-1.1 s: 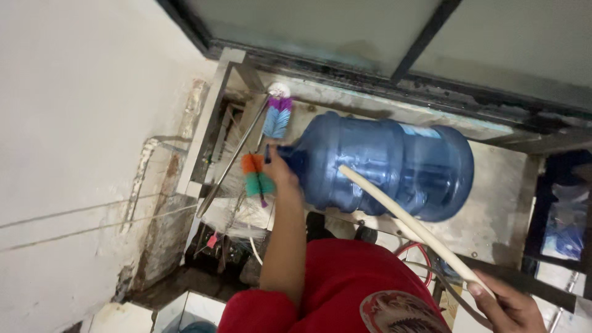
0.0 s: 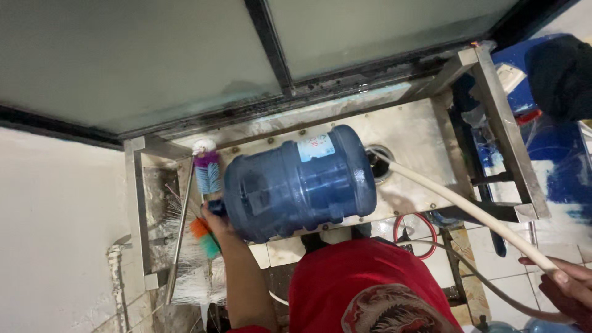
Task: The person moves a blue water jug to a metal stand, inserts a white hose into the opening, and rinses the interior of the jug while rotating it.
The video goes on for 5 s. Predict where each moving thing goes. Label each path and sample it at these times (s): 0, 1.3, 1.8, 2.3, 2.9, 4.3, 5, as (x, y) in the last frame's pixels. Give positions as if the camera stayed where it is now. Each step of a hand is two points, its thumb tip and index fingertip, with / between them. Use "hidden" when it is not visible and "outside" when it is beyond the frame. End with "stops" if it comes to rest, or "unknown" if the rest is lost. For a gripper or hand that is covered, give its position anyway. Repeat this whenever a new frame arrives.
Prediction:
blue water jug with label: (296, 185) (320, 163) (318, 159) (322, 165) (329, 178) outside hidden
white hose: (486, 217) (452, 166) (427, 166) (438, 172) (448, 193) (448, 193) hidden
left hand: (202, 200)/(213, 196) (255, 160)/(239, 156) (254, 162)/(241, 157) (254, 160)/(241, 156) (270, 147)/(264, 141) outside outside
right hand: (547, 269)/(521, 265) (444, 127)/(445, 134) (410, 99)/(426, 84) (429, 124)/(435, 98) (442, 278)/(445, 267) outside outside

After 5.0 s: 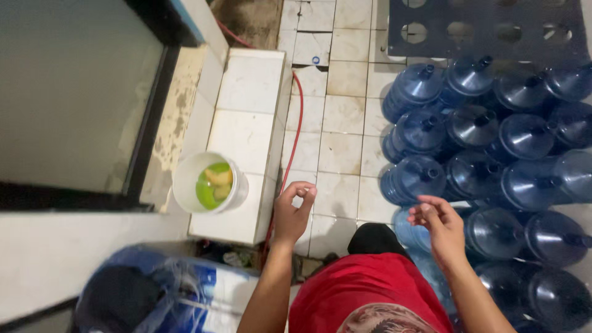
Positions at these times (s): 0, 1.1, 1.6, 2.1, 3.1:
left hand: (313, 190)/(311, 190) outside outside outside outside
right hand: (425, 205)/(419, 198) outside outside outside outside

